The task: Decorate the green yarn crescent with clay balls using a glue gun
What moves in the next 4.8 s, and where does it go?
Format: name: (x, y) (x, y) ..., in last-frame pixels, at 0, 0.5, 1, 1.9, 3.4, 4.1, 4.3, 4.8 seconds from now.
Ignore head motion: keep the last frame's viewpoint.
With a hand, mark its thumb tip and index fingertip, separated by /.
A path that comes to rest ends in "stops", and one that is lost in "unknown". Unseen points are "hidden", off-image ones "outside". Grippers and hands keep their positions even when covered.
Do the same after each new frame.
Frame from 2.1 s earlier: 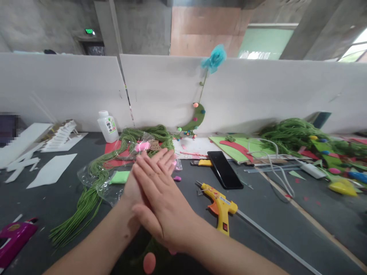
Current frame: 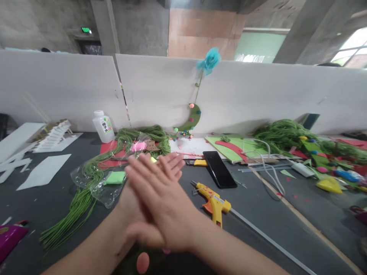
yellow hot glue gun: (216, 202) (216, 202) (216, 202) (216, 203) (201, 189) (206, 183) (200, 195) (198, 198)
round purple clay ball: hidden hidden hidden (148, 195) (156, 194) (145, 185) (149, 190) (153, 192)
right hand: (119, 237)/(125, 167) (122, 211)/(127, 160) (141, 185)/(144, 149) (214, 205)/(226, 227) (187, 195)/(184, 198) (191, 185)/(189, 190) (184, 197)/(184, 203) unknown

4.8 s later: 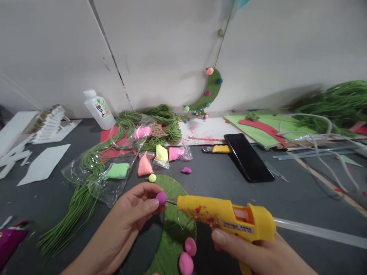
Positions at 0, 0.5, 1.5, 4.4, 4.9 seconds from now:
yellow hot glue gun: (234, 214) (232, 218) (222, 224) (194, 259) (243, 239)
round purple clay ball: (162, 199) (162, 199) (171, 229) hidden hidden
left hand: (162, 199)/(163, 193) (162, 199)/(164, 193) (175, 226)/(176, 227) unknown

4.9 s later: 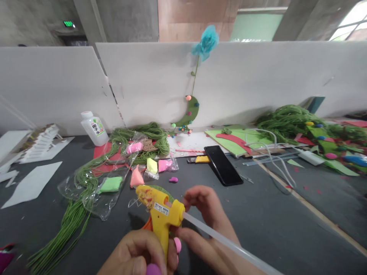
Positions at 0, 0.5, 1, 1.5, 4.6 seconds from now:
yellow hot glue gun: (191, 204) (214, 187) (208, 202) (205, 202) (209, 216)
round purple clay ball: hidden (156, 232) (144, 210) (150, 213) (151, 206)
right hand: (183, 229)/(189, 200) (208, 192)/(190, 189) (193, 207)/(189, 215) (190, 209)/(187, 214) (186, 217)/(189, 218)

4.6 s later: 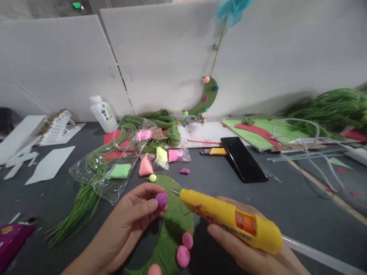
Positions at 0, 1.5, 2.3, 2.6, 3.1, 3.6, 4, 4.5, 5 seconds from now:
yellow hot glue gun: (234, 219) (245, 189) (245, 189) (246, 189) (245, 190) (245, 190) (246, 189) (252, 189) (249, 189)
round purple clay ball: (162, 199) (167, 201) (177, 200) (182, 192) (180, 187) stops
left hand: (162, 200)/(164, 193) (164, 202)/(170, 202) (174, 202)/(180, 202) (180, 194)/(184, 193) (178, 188)/(181, 189) (180, 190)/(184, 193) (182, 189)/(184, 191) (173, 183)/(177, 178) (182, 191)/(181, 184)
right hand: (205, 217)/(207, 218) (222, 184)/(218, 201) (221, 184)/(216, 199) (223, 185)/(217, 200) (222, 185)/(217, 201) (223, 185)/(218, 202) (224, 185)/(218, 201) stops

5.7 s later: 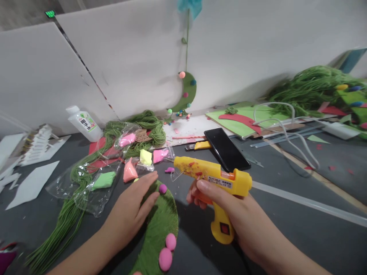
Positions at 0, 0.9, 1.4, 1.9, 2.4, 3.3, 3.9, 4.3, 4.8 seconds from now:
yellow hot glue gun: (218, 180) (217, 182) (217, 181) (223, 175) (213, 180) (221, 179) (220, 182) (220, 181) (199, 186)
round purple clay ball: (163, 189) (163, 189) (163, 189) (163, 189) (163, 189) (170, 191) stops
left hand: (156, 196)/(159, 177) (162, 213)/(170, 185) (164, 214)/(173, 188) (130, 225)/(140, 218) (145, 247)/(159, 237) (171, 192)/(174, 194) (171, 192)/(178, 188) (170, 195)/(175, 187) (136, 259)/(144, 255)
right hand: (196, 181)/(192, 196) (195, 181)/(192, 194) (193, 180)/(190, 188) (198, 174)/(196, 185) (190, 180)/(190, 188) (198, 181)/(195, 189) (195, 182)/(194, 191) (196, 181)/(194, 188) (181, 186)/(182, 199)

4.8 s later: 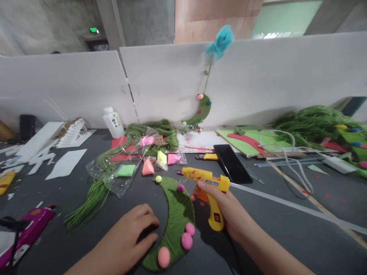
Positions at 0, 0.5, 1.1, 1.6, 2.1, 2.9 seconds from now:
yellow hot glue gun: (211, 183) (217, 177) (225, 172) (228, 172) (227, 174) (220, 172)
small oblong purple clay lump: (179, 173) (179, 173) (179, 173) (176, 174) (171, 177) (149, 189)
left hand: (154, 231)/(160, 231) (147, 261)/(154, 252) (127, 248)/(141, 252) (192, 173)/(190, 168) (174, 169)/(183, 175) (154, 180)/(164, 177)
right hand: (198, 180)/(196, 191) (203, 174)/(203, 182) (210, 169)/(210, 178) (215, 169)/(212, 178) (208, 185)/(208, 176) (203, 180)/(204, 177)

